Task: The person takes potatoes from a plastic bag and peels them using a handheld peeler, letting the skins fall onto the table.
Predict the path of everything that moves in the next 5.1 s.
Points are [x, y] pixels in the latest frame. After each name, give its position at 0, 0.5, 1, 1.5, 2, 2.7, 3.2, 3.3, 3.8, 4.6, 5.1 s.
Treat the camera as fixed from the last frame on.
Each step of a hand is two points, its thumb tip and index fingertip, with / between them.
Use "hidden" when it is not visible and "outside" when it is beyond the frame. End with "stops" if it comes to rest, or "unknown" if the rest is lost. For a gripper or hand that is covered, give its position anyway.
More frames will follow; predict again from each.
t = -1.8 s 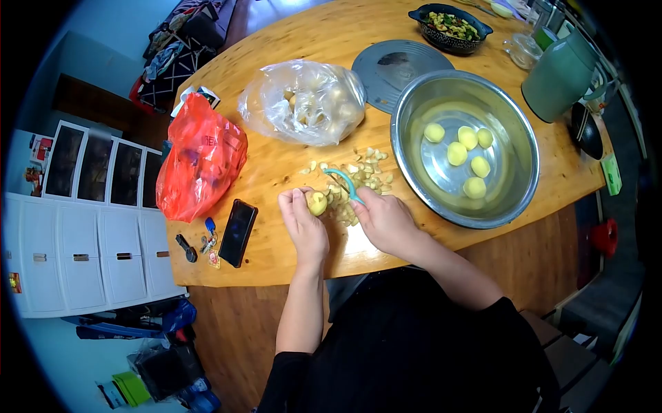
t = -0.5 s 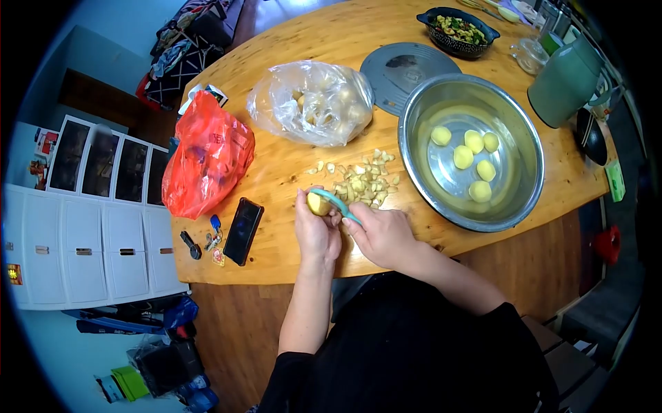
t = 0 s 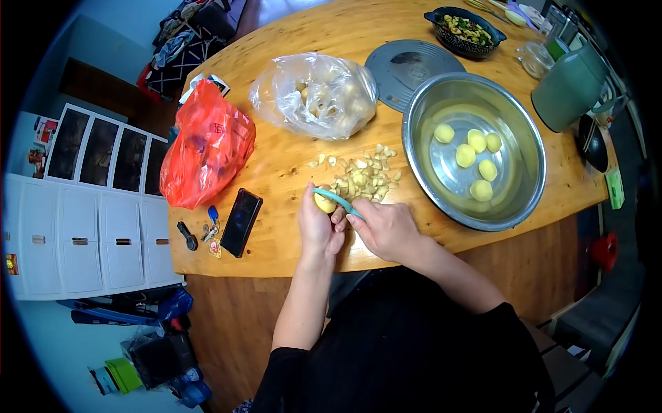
teal handheld peeler: [340, 201] [347, 186] [341, 200] [356, 177] [360, 166] [337, 203] [355, 178] [345, 186] [355, 178] [336, 203] [352, 179]
left hand: [307, 184]/[326, 189] [316, 186]/[329, 190] [306, 182]/[320, 189] [303, 180]/[324, 186] [291, 189]/[320, 191] [315, 183]/[329, 190] [307, 177]/[320, 180] [307, 179]/[321, 180] [303, 180]/[320, 183] stops
right hand: [352, 217]/[361, 215] [360, 204]/[368, 204] [350, 220]/[360, 218] [356, 203]/[363, 208] [356, 186]/[364, 187] [352, 219]/[360, 217] [359, 199]/[366, 204] [355, 207]/[364, 208] [359, 197]/[364, 205] [349, 219]/[358, 217] [353, 204]/[358, 209]

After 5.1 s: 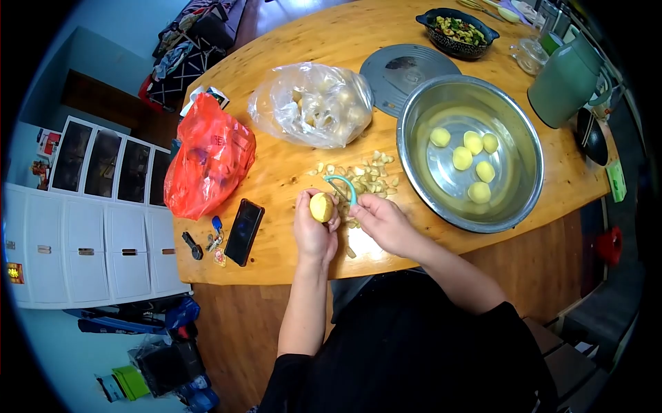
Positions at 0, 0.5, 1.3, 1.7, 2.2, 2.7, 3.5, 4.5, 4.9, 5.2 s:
teal handheld peeler: [350, 187] [352, 187] [344, 193] [344, 192] [353, 182] [338, 200] [345, 194] [351, 183] [345, 194] [356, 179]
left hand: [301, 193]/[319, 194] [296, 192]/[316, 193] [306, 190]/[319, 193] [306, 183]/[322, 187] [301, 185]/[320, 180] [307, 185]/[320, 186] [304, 185]/[320, 186] [305, 182]/[319, 180] [308, 184]/[321, 190] [304, 184]/[321, 183]
right hand: [352, 211]/[357, 216] [359, 206]/[367, 210] [354, 212]/[364, 213] [354, 210]/[362, 211] [355, 204]/[360, 209] [348, 220]/[357, 219] [353, 215]/[364, 213] stops

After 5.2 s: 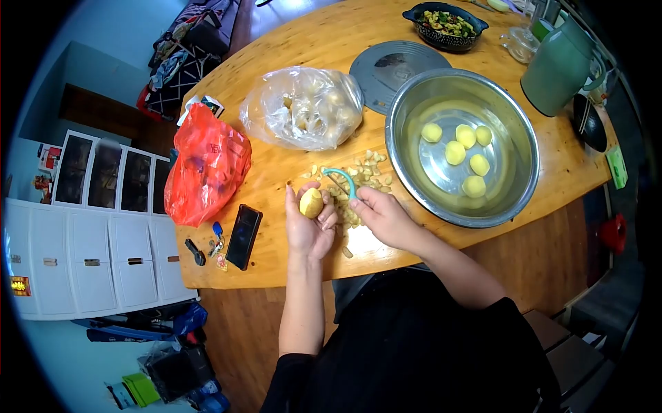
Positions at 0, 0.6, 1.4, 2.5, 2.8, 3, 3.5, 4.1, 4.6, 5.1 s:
teal handheld peeler: [348, 180] [326, 209] [340, 186] [341, 188] [334, 192] [351, 174] [331, 195] [329, 197] [330, 195] [339, 185]
small potato: [311, 202] [318, 201] [319, 201] [319, 194] [325, 198] [317, 195] [319, 199] [319, 199] [318, 196] [363, 185]
left hand: [296, 187]/[313, 186] [301, 187]/[317, 187] [305, 186]/[321, 188] [300, 183]/[321, 185] [304, 185]/[321, 185] [299, 181]/[319, 183] [303, 185]/[320, 184] [298, 184]/[314, 185] [301, 184]/[313, 188] [353, 166]/[363, 171]
right hand: [352, 203]/[358, 209] [342, 223]/[350, 219] [352, 206]/[362, 206] [352, 207]/[361, 205] [347, 211]/[356, 210] [358, 194]/[365, 192] [345, 213]/[354, 210] [343, 213]/[352, 212] [343, 212]/[352, 209] [363, 204]/[371, 199]

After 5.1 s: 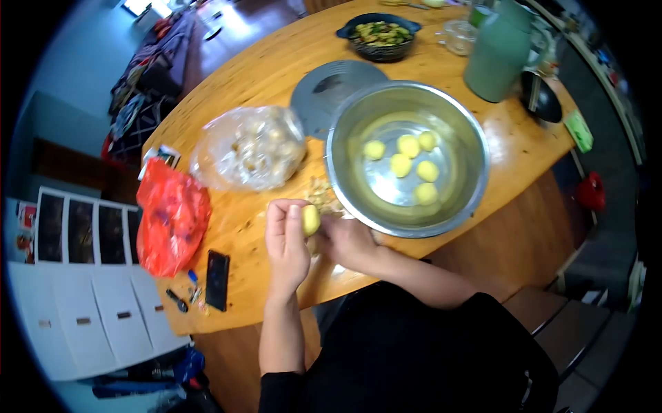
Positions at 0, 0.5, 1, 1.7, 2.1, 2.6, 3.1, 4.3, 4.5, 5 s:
teal handheld peeler: [291, 220] [298, 210] [316, 210] [326, 213] [319, 221] [313, 223] [314, 222] [291, 258] stops
small potato: [309, 219] [352, 206] [389, 194] stops
left hand: [294, 205]/[305, 207] [395, 183]/[385, 174] [265, 270]/[261, 267] [252, 225]/[244, 218] [236, 146]/[239, 139] [247, 142]/[244, 137] [290, 138]/[283, 128] [263, 249]/[278, 245] [263, 251]/[277, 248] [267, 254]/[279, 255]
right hand: [317, 234]/[324, 228] [325, 235]/[321, 225] [326, 226]/[329, 221] [322, 227]/[324, 223] [319, 234]/[322, 229] [320, 235]/[321, 229] [319, 235]/[324, 232] [307, 269]/[316, 266] [306, 269]/[313, 266] [309, 266]/[317, 262]

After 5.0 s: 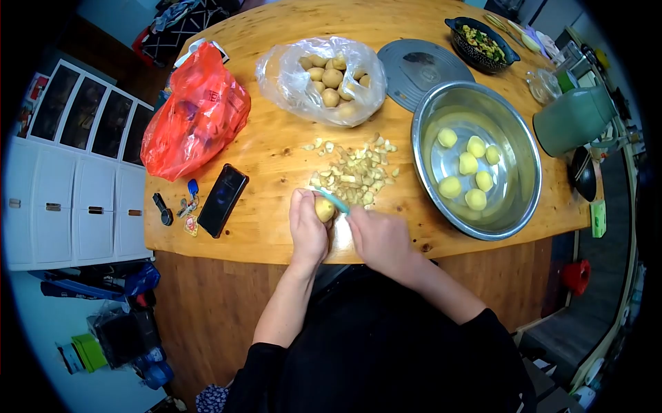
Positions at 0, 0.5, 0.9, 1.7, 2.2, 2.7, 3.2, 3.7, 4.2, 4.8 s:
teal handheld peeler: [336, 201] [337, 197] [330, 202] [337, 197] [330, 206] [335, 198] [331, 200] [357, 177] [329, 202] [352, 178]
right hand: [350, 221]/[360, 221] [345, 219]/[355, 219] [341, 225]/[350, 223] [345, 219]/[355, 218] [344, 223]/[354, 223] [348, 218]/[354, 215] [348, 219]/[358, 220] [354, 208]/[356, 206] [335, 226]/[341, 220] [351, 206]/[358, 205]

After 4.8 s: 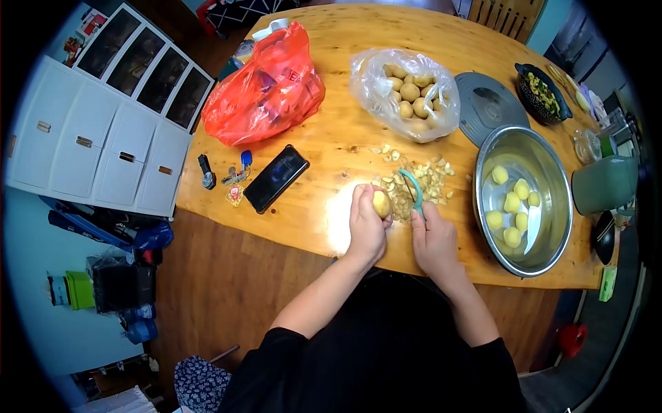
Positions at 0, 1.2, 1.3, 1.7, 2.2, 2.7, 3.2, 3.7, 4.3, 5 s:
teal handheld peeler: [417, 190] [314, 145] [282, 152] [277, 156] [300, 167] [405, 195] [401, 218] [384, 219] [408, 200] [383, 218]
small potato: [381, 203] [294, 233] [273, 237] [250, 199] [232, 200] [353, 220] [367, 219] [372, 216] stops
black smartphone: [276, 179] [276, 179] [276, 180] [277, 176] [274, 164] stops
left hand: [365, 186]/[379, 192] [276, 224]/[289, 223] [256, 229]/[268, 227] [234, 193]/[247, 194] [214, 194]/[227, 191] [341, 204]/[351, 209] [352, 200]/[368, 205] [351, 198]/[373, 203] [358, 198]/[372, 206] [358, 204]/[362, 204]
right hand: [411, 215]/[416, 216] [320, 159]/[332, 158] [295, 155]/[303, 151] [288, 160]/[296, 160] [297, 181]/[305, 186] [397, 222]/[397, 219] [397, 234]/[398, 224] [392, 239]/[397, 236] [412, 225]/[418, 227] [390, 241]/[396, 242]

